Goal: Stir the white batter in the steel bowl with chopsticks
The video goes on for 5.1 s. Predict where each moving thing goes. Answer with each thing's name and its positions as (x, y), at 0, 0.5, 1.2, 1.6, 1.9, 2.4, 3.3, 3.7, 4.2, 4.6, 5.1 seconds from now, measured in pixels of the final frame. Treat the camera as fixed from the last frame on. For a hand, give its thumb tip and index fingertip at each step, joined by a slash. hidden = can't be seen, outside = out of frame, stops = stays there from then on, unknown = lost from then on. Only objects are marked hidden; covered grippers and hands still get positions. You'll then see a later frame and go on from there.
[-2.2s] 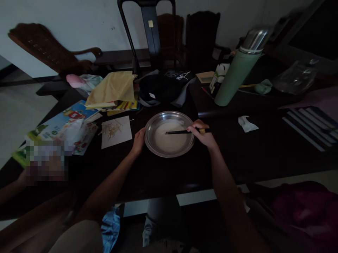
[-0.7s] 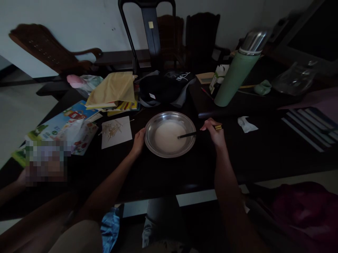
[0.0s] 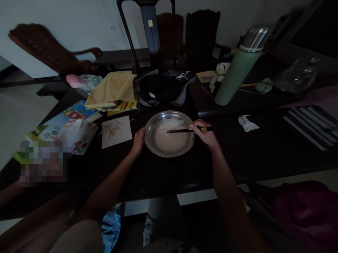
pair of black chopsticks with gold ends: (190, 130) (195, 129) (190, 134) (189, 134) (200, 132) (194, 134) (192, 136) (192, 135) (187, 133) stops
right hand: (191, 126)/(191, 131) (196, 123)/(195, 129) (194, 126)/(193, 133) (194, 126)/(193, 133) (204, 120)/(201, 131) (197, 123)/(196, 132) (196, 125)/(195, 134) (195, 125)/(194, 133) (190, 127)/(190, 133) stops

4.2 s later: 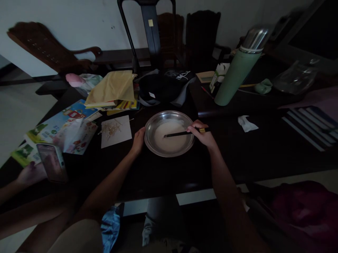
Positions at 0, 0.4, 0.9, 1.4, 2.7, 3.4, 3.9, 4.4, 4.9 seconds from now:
pair of black chopsticks with gold ends: (187, 133) (189, 134) (188, 132) (194, 129) (198, 130) (189, 131) (195, 130) (198, 131) (194, 133)
right hand: (190, 127)/(190, 133) (191, 126)/(191, 133) (191, 126)/(191, 132) (196, 123)/(195, 130) (199, 121)/(198, 129) (191, 126)/(192, 132) (197, 122)/(196, 130) (200, 121)/(198, 130) (197, 123)/(196, 132)

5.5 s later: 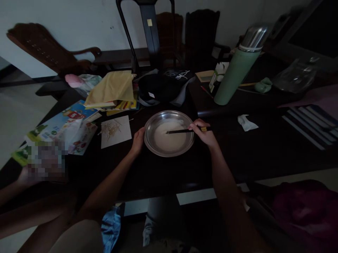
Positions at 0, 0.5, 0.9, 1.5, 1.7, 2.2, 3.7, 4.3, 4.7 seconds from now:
pair of black chopsticks with gold ends: (189, 131) (196, 129) (192, 129) (194, 133) (189, 131) (194, 129) (187, 132) (197, 130) (199, 130)
right hand: (191, 125)/(191, 132) (199, 120)/(197, 130) (195, 122)/(193, 129) (198, 122)/(197, 132) (191, 125)/(191, 131) (197, 121)/(196, 130) (191, 125)/(191, 132) (200, 120)/(198, 130) (201, 119)/(200, 129)

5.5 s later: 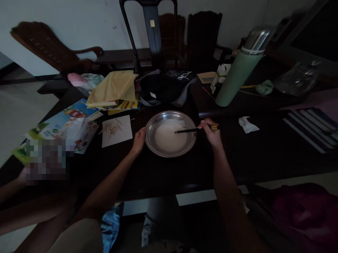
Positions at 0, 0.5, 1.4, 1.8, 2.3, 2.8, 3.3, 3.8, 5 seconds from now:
pair of black chopsticks with gold ends: (198, 130) (197, 133) (193, 135) (194, 135) (188, 133) (192, 130) (199, 130) stops
right hand: (200, 121)/(199, 130) (201, 121)/(199, 131) (197, 124)/(196, 133) (197, 124)/(197, 133) (191, 127)/(191, 133) (195, 124)/(194, 131) (201, 121)/(200, 130) stops

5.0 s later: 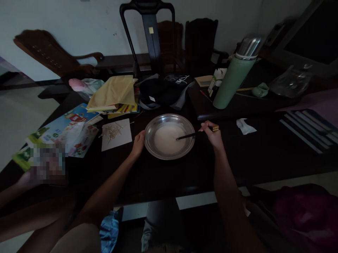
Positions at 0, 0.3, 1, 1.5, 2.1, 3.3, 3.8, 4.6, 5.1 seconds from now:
pair of black chopsticks with gold ends: (198, 133) (192, 131) (187, 135) (189, 133) (194, 136) (196, 135) (190, 137) (189, 137) (186, 133)
right hand: (199, 123)/(200, 132) (193, 126)/(195, 132) (190, 129)/(192, 135) (191, 127)/(192, 134) (196, 125)/(196, 134) (199, 123)/(198, 133) (193, 127)/(193, 134) (193, 127)/(193, 134) (189, 128)/(191, 134)

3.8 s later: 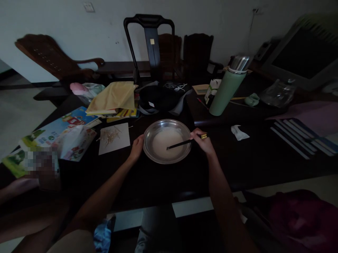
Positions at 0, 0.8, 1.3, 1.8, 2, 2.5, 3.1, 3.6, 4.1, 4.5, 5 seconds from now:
pair of black chopsticks with gold ends: (187, 142) (187, 142) (184, 138) (190, 136) (193, 140) (186, 141) (194, 137) (194, 140) (187, 142) (189, 142) (185, 141)

